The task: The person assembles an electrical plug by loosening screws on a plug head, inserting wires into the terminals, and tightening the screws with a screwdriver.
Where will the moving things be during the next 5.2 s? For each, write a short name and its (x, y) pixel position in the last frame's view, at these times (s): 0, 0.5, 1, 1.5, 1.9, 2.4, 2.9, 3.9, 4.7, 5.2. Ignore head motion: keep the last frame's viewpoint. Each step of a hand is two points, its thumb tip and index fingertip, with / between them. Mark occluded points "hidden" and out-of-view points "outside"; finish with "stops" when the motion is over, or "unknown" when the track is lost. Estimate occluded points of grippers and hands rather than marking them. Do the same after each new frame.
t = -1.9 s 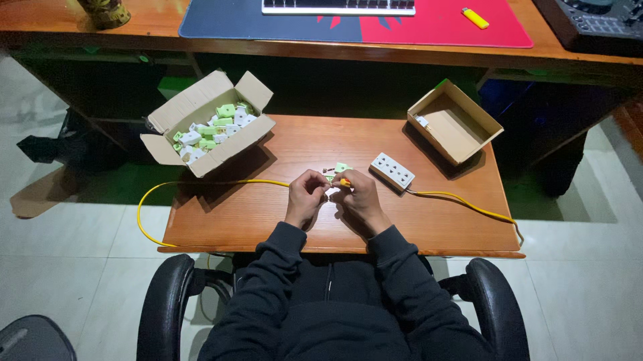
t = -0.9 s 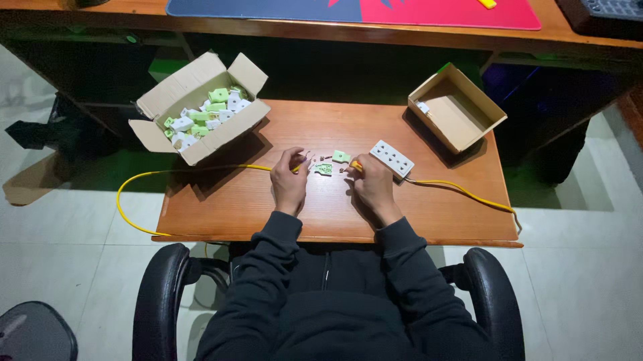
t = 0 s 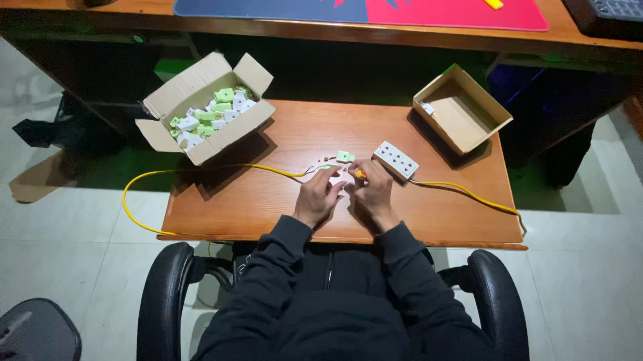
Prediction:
red and yellow screwdriver: (358, 173) (352, 175) (373, 167) stops
metal plug pin: (342, 172) (339, 177) (341, 182) stops
left hand: (344, 181)/(341, 168) (339, 178)/(338, 172) (344, 187)/(344, 180) (342, 184)/(343, 179) (343, 185)/(344, 181) stops
right hand: (349, 167)/(352, 175) (337, 177)/(343, 178) (378, 159)/(377, 158) (377, 164)/(378, 162) (379, 163)/(380, 162) (377, 163)/(376, 162) (373, 165)/(374, 165) (369, 166)/(388, 171) (367, 165)/(378, 158) (368, 164)/(386, 170)

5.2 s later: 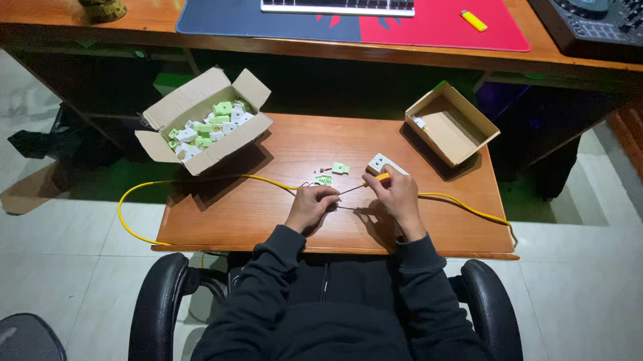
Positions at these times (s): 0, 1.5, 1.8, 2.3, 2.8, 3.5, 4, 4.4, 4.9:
metal plug pin: (325, 169) (325, 169) (325, 169) hidden hidden hidden (329, 174) (337, 180) (337, 180)
left hand: (340, 199)/(342, 195) (341, 198)/(340, 194) (340, 196)/(339, 190) (329, 176)/(330, 167) (327, 179)/(329, 174) (326, 181)/(328, 176) (327, 177)/(333, 177) (334, 181)/(340, 179) (340, 185)/(342, 177)

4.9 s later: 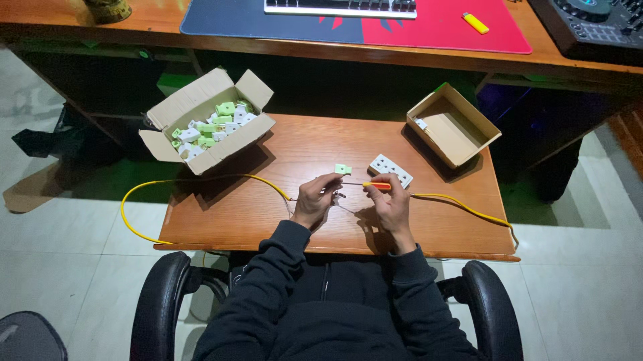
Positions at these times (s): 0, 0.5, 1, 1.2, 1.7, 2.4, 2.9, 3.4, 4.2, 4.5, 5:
red and yellow screwdriver: (366, 183) (371, 182) (370, 182) (369, 183) (370, 179) (371, 180) (371, 179) (369, 179) (338, 156) stops
metal plug pin: (339, 180) (336, 180) (337, 180) (337, 180) (339, 184) (340, 185) (339, 184) (337, 184) (324, 173) (327, 176) (332, 180)
left hand: (341, 185)/(344, 177) (340, 184)/(340, 174) (339, 183)/(340, 174) (338, 183)/(341, 175) (338, 190)/(345, 178) (340, 188)/(347, 179) (338, 188)/(346, 179) (333, 186)/(342, 179) (324, 176)/(323, 165) (327, 178)/(324, 167) (326, 191)/(319, 177)
right hand: (366, 183)/(372, 180) (374, 182)/(379, 178) (375, 181)/(379, 177) (373, 181)/(377, 177) (372, 175)/(382, 169) (368, 178)/(381, 177) (366, 176)/(380, 170) (367, 170)/(382, 176) (339, 168)/(333, 163) (333, 186)/(332, 178) (337, 184)/(335, 180)

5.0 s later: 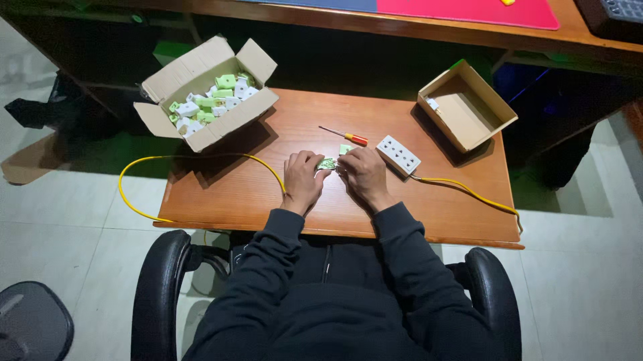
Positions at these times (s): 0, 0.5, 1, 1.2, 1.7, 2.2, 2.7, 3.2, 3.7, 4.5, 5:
green plug base half: (327, 163) (326, 167) (327, 167) (327, 166) (330, 166) (336, 164) stops
metal plug pin: hidden hidden hidden hidden (343, 176) (348, 169) (348, 169) (347, 163) (347, 163) (346, 165) hidden
left hand: (330, 172)/(323, 158) (331, 175)/(326, 162) (332, 174)/(327, 163) (332, 174)/(327, 163) (333, 174)/(329, 162) (339, 172)/(335, 160) stops
right hand: (341, 166)/(340, 161) (341, 161)/(334, 165) (341, 162)/(334, 165) (342, 162)/(333, 165) (345, 182)/(345, 175) (349, 169)/(349, 167) (351, 173)/(348, 170) (350, 167)/(348, 164) (351, 167)/(347, 167) (355, 166)/(346, 169) (357, 158)/(346, 149)

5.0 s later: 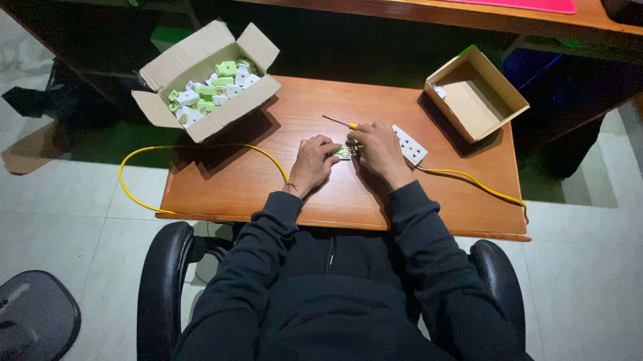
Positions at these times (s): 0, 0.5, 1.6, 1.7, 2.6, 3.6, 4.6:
green plug base half: (343, 153) (340, 153) (338, 158) (339, 158) (342, 154) (340, 155) (315, 137)
green plug cover half: (353, 140) (351, 130) (331, 159) (332, 158) (343, 150) (340, 152) (314, 134)
left hand: (340, 160)/(341, 149) (344, 157)/(340, 138) (327, 149)/(330, 121) (329, 148)/(331, 121) (339, 161)/(338, 146) (334, 158)/(336, 152) (318, 142)/(316, 133)
right hand: (360, 147)/(349, 138) (352, 138)/(353, 122) (334, 164)/(329, 147) (333, 166)/(331, 150) (349, 161)/(346, 143) (343, 162)/(344, 149) (335, 149)/(328, 138)

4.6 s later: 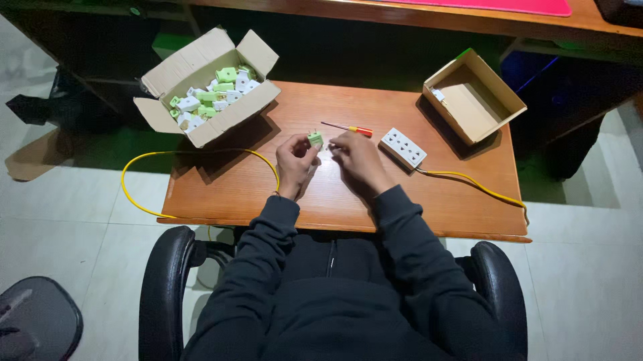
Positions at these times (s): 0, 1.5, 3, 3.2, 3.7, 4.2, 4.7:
red and yellow screwdriver: (348, 128) (348, 128) (348, 128) (348, 134) (358, 149) (355, 158) (350, 164)
green plug base half: (315, 141) (328, 147) (327, 144) (328, 146) (324, 143) stops
green plug cover half: (314, 138) (328, 145) (327, 143) (328, 145) (324, 142) stops
left hand: (319, 146)/(316, 137) (330, 154)/(328, 145) (329, 149)/(328, 145) (331, 152)/(328, 146) (329, 150)/(323, 142) stops
right hand: (335, 153)/(329, 142) (333, 148)/(332, 142) (351, 145)/(351, 128) (354, 146)/(354, 129) (362, 151)/(360, 147) (359, 163)/(356, 158) (348, 174)/(345, 167)

